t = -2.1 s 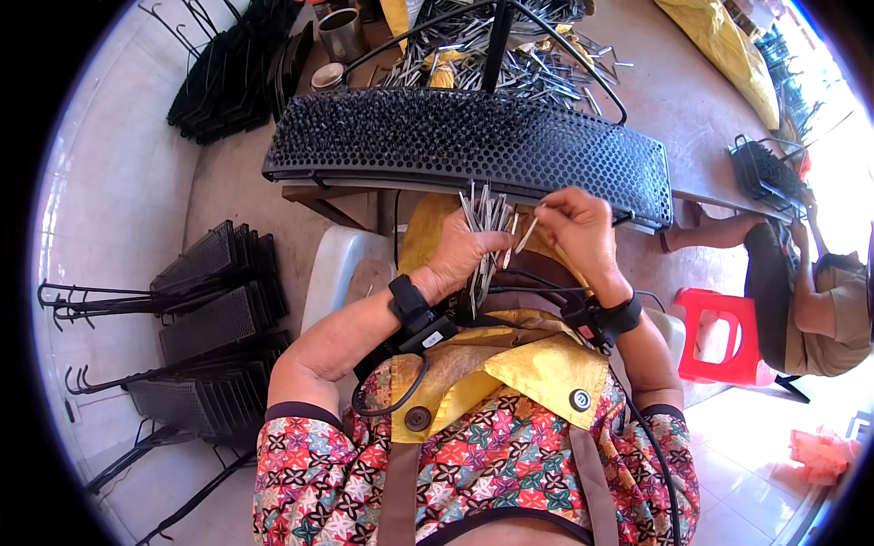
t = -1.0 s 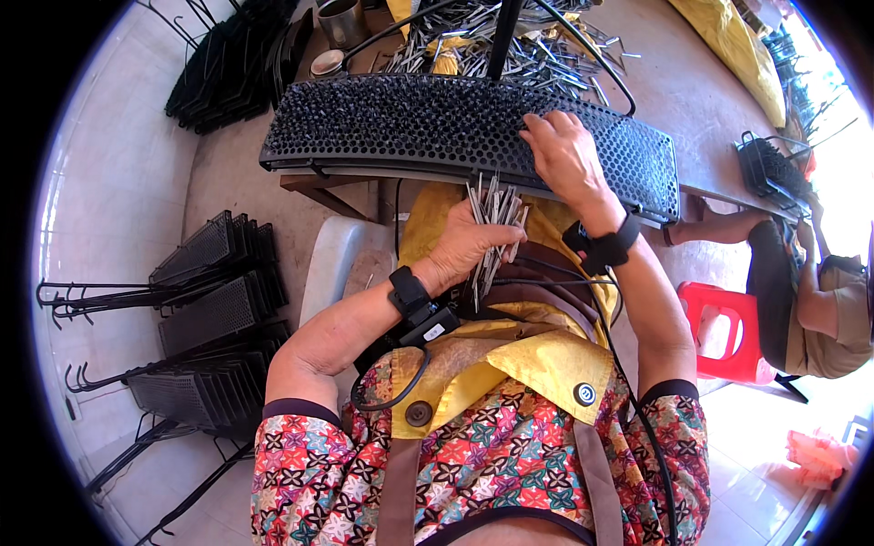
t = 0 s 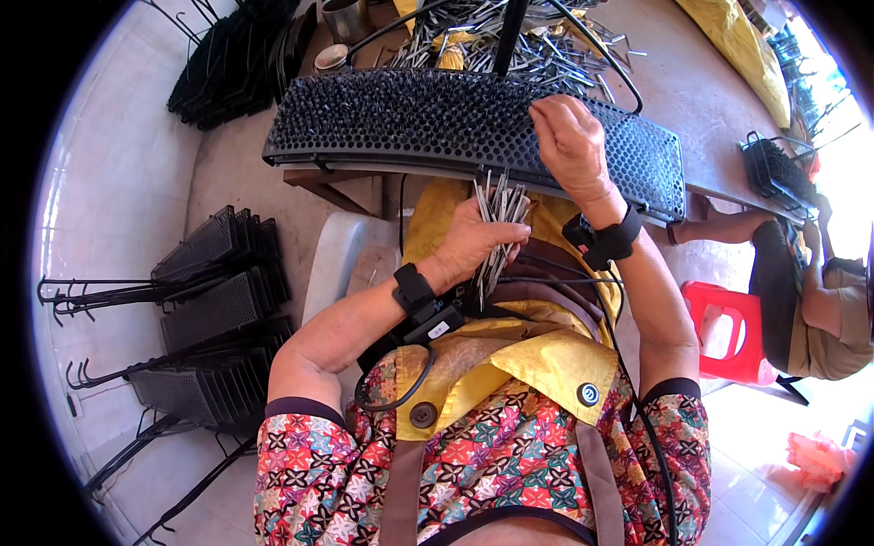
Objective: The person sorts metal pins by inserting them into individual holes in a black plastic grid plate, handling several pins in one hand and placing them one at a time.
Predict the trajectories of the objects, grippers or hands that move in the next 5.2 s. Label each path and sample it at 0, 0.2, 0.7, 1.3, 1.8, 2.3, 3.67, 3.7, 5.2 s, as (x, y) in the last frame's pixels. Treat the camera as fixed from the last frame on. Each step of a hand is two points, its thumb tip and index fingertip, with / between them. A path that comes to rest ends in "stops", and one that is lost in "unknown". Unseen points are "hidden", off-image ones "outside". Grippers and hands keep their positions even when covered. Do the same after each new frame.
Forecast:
left hand: (527, 229)/(525, 207) (526, 230)/(525, 207) (528, 231)/(526, 210) (526, 229)/(524, 211) (529, 239)/(526, 230) (528, 236)/(531, 226) (528, 235)/(529, 224) (528, 235)/(529, 224) (528, 240)/(529, 231)
right hand: (538, 117)/(538, 109) (535, 132)/(530, 127) (525, 117)/(526, 112) (519, 119)/(532, 119) (530, 189)/(536, 196) (576, 106)/(585, 114) (522, 128)/(545, 131) (523, 131)/(546, 133) (546, 109)/(553, 111)

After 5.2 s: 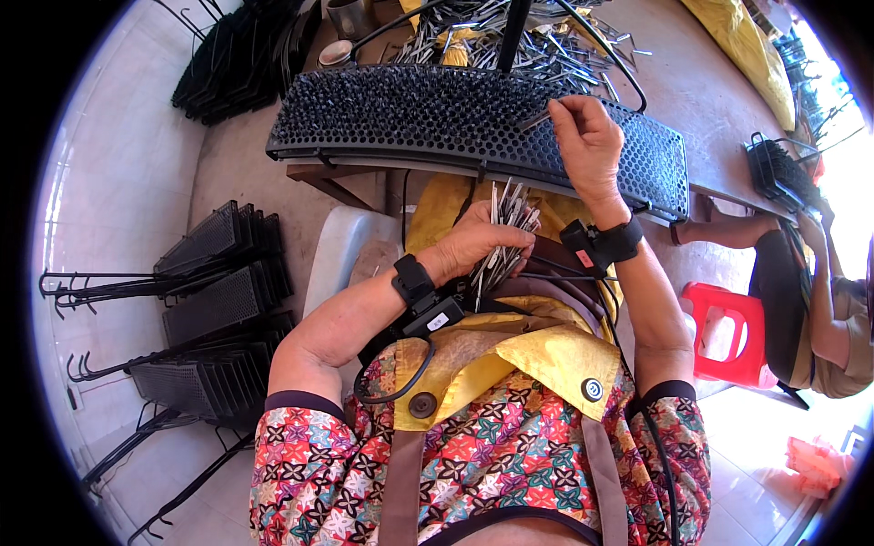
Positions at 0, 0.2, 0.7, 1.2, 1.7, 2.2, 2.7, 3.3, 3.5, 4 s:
right hand: (552, 106)/(559, 108) (549, 108)/(557, 108) (545, 115)/(548, 112) (521, 106)/(533, 107) (515, 99)/(527, 98) (506, 120)/(517, 122) (501, 122)/(515, 124) (532, 214)/(536, 207) (532, 217)/(537, 208) (531, 224)/(531, 212)

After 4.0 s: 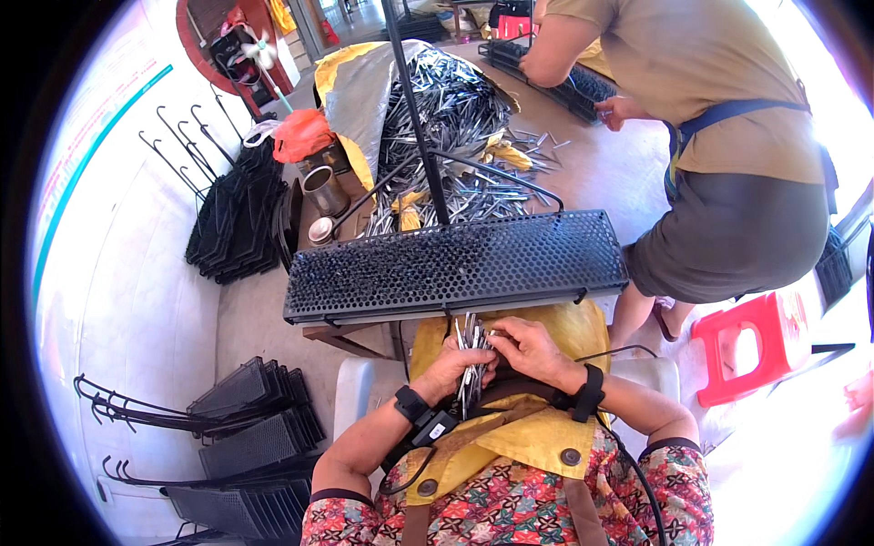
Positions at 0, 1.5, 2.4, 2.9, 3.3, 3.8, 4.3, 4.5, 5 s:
metal pin: hidden hidden (510, 258) (474, 261) hidden hidden hidden hidden hidden
right hand: (494, 339)/(493, 330) (497, 335)/(496, 332) (523, 248)/(524, 246) (489, 248)/(491, 246) (491, 314)/(492, 315) (466, 268)/(475, 268) (465, 262)/(472, 261) (461, 249)/(467, 247) (479, 287)/(483, 271)

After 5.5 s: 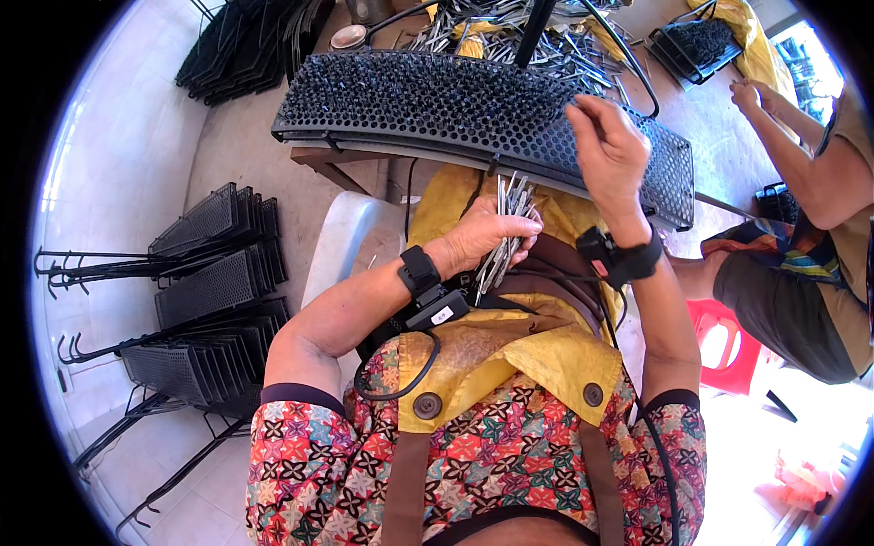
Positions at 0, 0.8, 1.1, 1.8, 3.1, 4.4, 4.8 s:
left hand: (538, 227)/(539, 225) (543, 234)/(543, 232) (542, 234)/(542, 232) (542, 213)/(537, 214) (530, 219)/(524, 216) stops
right hand: (572, 111)/(579, 105) (533, 186)/(537, 188) (590, 128)/(585, 130) (558, 189)/(555, 188) (543, 194)/(546, 191) (533, 145)/(532, 126) (550, 167)/(555, 162)

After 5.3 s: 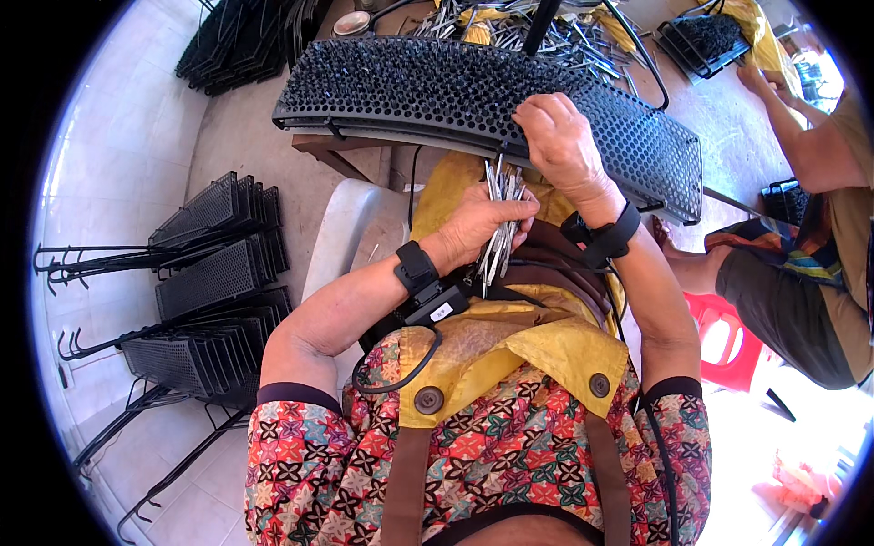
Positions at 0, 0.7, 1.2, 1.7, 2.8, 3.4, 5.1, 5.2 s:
bundle of metal pins: (503, 213) (507, 220) (508, 219) hidden (507, 221) (511, 226) stops
metal pin: hidden (537, 178) (572, 133) hidden hidden hidden hidden hidden
right hand: (530, 123)/(523, 114) (554, 155)/(558, 152) (602, 123)/(602, 126) (553, 108)/(560, 110) (549, 136)/(548, 119) (588, 120)/(596, 119) (551, 133)/(558, 125) (556, 126)/(563, 118)

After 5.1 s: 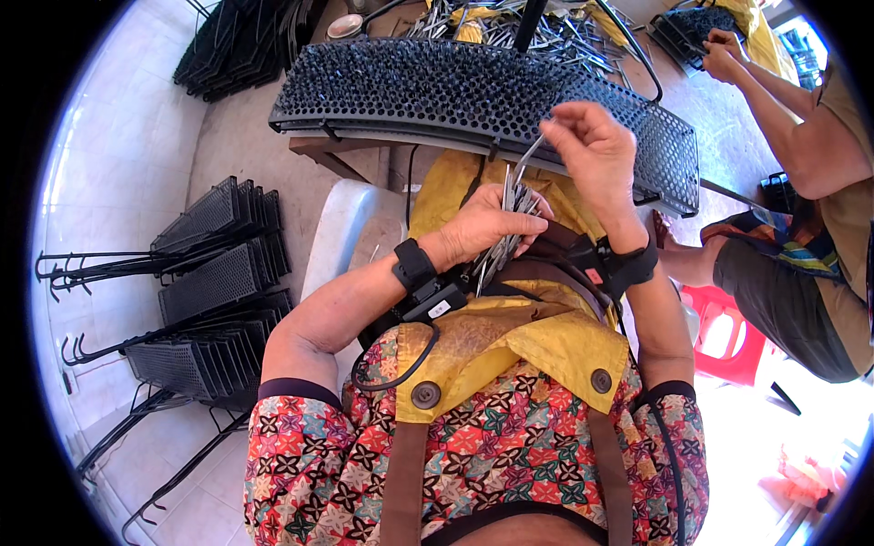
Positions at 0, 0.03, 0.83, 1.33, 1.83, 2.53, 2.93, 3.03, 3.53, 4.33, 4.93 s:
metal pin: hidden hidden hidden (506, 184) (506, 185) (525, 146) hidden hidden hidden hidden hidden
right hand: (544, 128)/(551, 120) (548, 121)/(556, 113) (524, 169)/(524, 165) (535, 106)/(537, 96) (512, 129)/(511, 123) (541, 123)/(542, 118) (536, 103)/(538, 92) (534, 103)/(535, 92) (523, 136)/(513, 121) (574, 120)/(577, 123) (534, 126)/(536, 121)

